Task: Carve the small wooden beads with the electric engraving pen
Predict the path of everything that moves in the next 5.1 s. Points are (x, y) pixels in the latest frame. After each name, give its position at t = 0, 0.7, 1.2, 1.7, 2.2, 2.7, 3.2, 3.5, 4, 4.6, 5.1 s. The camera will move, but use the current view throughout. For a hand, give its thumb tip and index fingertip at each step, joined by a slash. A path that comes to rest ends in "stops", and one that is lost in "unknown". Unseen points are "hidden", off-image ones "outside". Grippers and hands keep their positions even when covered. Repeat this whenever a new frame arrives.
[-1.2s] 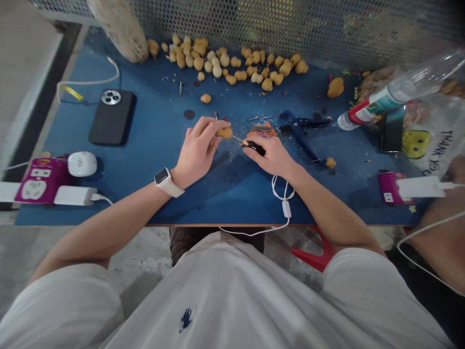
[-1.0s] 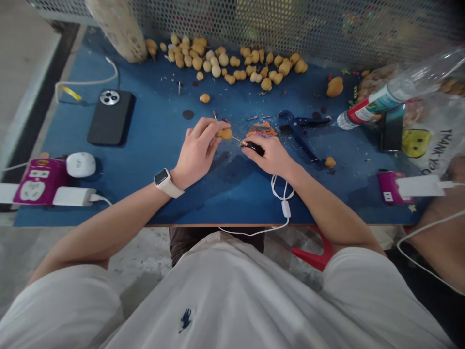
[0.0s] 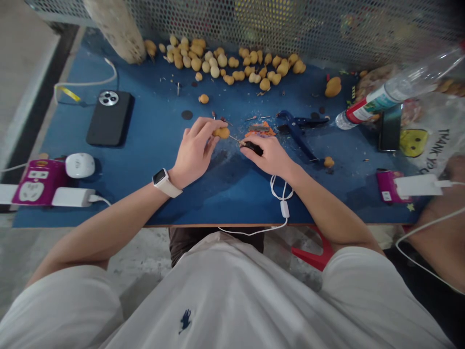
black electric engraving pen: (252, 146) (252, 147) (257, 141) (266, 129) (263, 129) (260, 128) (257, 132) (255, 134) (248, 135) (252, 129) (250, 130)
small gourd-shaped wooden bead: (222, 132) (222, 133) (211, 121) (225, 155) hidden hidden hidden hidden hidden hidden hidden
white power cable with inline switch: (285, 208) (285, 208) (285, 208) (285, 208) (286, 209) (285, 193) (281, 194) (281, 197) (241, 207) (210, 197) (210, 197)
left hand: (216, 134)/(225, 126) (213, 134)/(226, 127) (208, 127)/(212, 118) (231, 162)/(228, 160) (283, 197)/(275, 197) (282, 190)/(275, 183) (229, 140)/(234, 132) (261, 187)/(280, 182) (249, 192)/(253, 189) (210, 156)/(212, 153) (224, 134)/(228, 123)
right hand: (236, 149)/(237, 150) (236, 150)/(237, 150) (241, 140)/(243, 146) (255, 126)/(253, 136) (252, 126)/(248, 135) (241, 125)/(247, 134) (243, 139)/(247, 136) (242, 142)/(245, 140) (242, 140)/(249, 142) (238, 138)/(243, 138) (227, 139)/(240, 136)

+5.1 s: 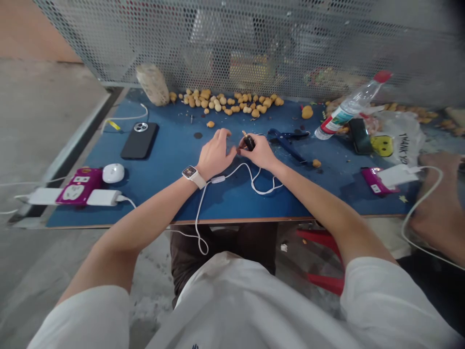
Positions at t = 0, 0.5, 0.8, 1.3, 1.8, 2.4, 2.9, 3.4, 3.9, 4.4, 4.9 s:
small gourd-shaped wooden bead: hidden hidden hidden hidden hidden hidden hidden hidden (211, 135) (217, 131) (221, 132)
white power cable with inline switch: (218, 179) (218, 179) (218, 179) (218, 179) (218, 179) (218, 179) (227, 176) (226, 167) (225, 174) stops
left hand: (228, 147)/(230, 139) (222, 142)/(225, 147) (223, 141)/(227, 145) (222, 142)/(226, 146) (224, 147)/(228, 147) (223, 146)/(221, 150) (224, 181)/(218, 178) (226, 170)/(220, 172) (209, 134)/(212, 130) (215, 128)/(216, 125) (225, 135)/(220, 130)
right hand: (230, 150)/(241, 148) (231, 142)/(242, 148) (234, 142)/(239, 151) (233, 146)/(239, 153) (232, 151)/(235, 154) (231, 145)/(240, 154) (236, 138)/(246, 151) (238, 136)/(247, 150) (236, 138)/(244, 148) (232, 146)/(237, 150) (235, 141)/(239, 149)

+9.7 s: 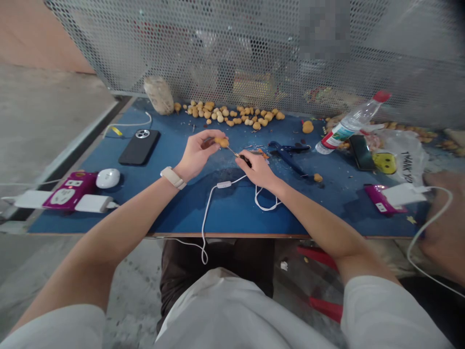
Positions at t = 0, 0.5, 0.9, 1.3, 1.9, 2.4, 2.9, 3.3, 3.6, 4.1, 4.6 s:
black electric engraving pen: (245, 159) (246, 158) (247, 157) (246, 158) (243, 161) (241, 170) (241, 171) (246, 159) stops
small gourd-shaped wooden bead: (222, 142) (215, 142) (228, 171) (224, 172) (219, 175) (212, 145) (214, 153) (218, 156) (218, 153) (214, 153) (216, 158)
left hand: (222, 148)/(221, 139) (212, 149)/(216, 139) (221, 169)/(224, 176) (225, 186)/(218, 184) (228, 180)/(219, 180) (213, 143)/(214, 145) (218, 157)/(219, 162) (235, 158)/(236, 160) (229, 153)/(228, 158) (228, 153)/(227, 158) (224, 154)/(231, 155)
right hand: (232, 156)/(239, 165) (232, 154)/(241, 163) (233, 152)/(241, 161) (234, 153)/(241, 162) (230, 169)/(238, 165) (232, 178)/(235, 177) (236, 175)/(238, 173) (235, 159)/(239, 160) (233, 159)/(238, 162) (233, 161)/(238, 163) (233, 165)/(235, 163)

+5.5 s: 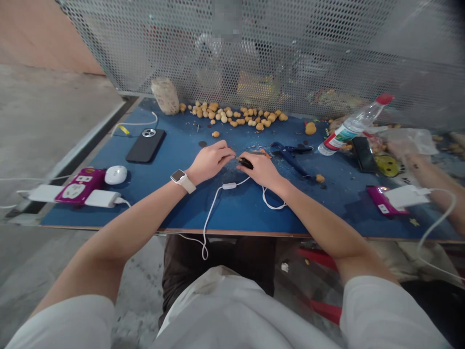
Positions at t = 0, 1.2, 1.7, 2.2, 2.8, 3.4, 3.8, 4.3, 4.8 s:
black electric engraving pen: (246, 163) (250, 156) (251, 156) (253, 156) (253, 156) (248, 158) stops
small gourd-shaped wooden bead: hidden hidden hidden (216, 136) (221, 144) (226, 145) stops
left hand: (229, 155)/(233, 159) (227, 188)/(220, 185) (230, 185)/(220, 185) (213, 145)/(212, 145) (219, 143)/(219, 140) (226, 145)/(227, 141) stops
right hand: (234, 166)/(237, 165) (236, 154)/(243, 158) (237, 153)/(243, 158) (240, 156)/(246, 157) (241, 152)/(244, 158) (237, 156)/(240, 161) stops

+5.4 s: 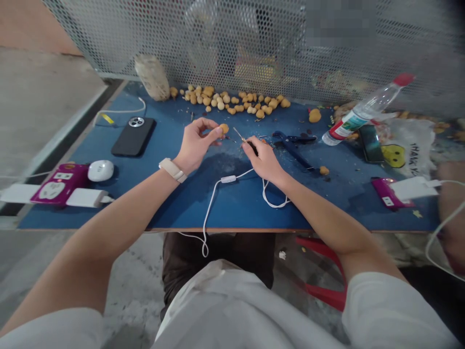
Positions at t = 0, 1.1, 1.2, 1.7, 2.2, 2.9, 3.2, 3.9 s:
left hand: (227, 127)/(213, 130) (230, 136)/(220, 132) (229, 137)/(219, 132) (233, 138)/(219, 132) (231, 140)/(229, 130) stops

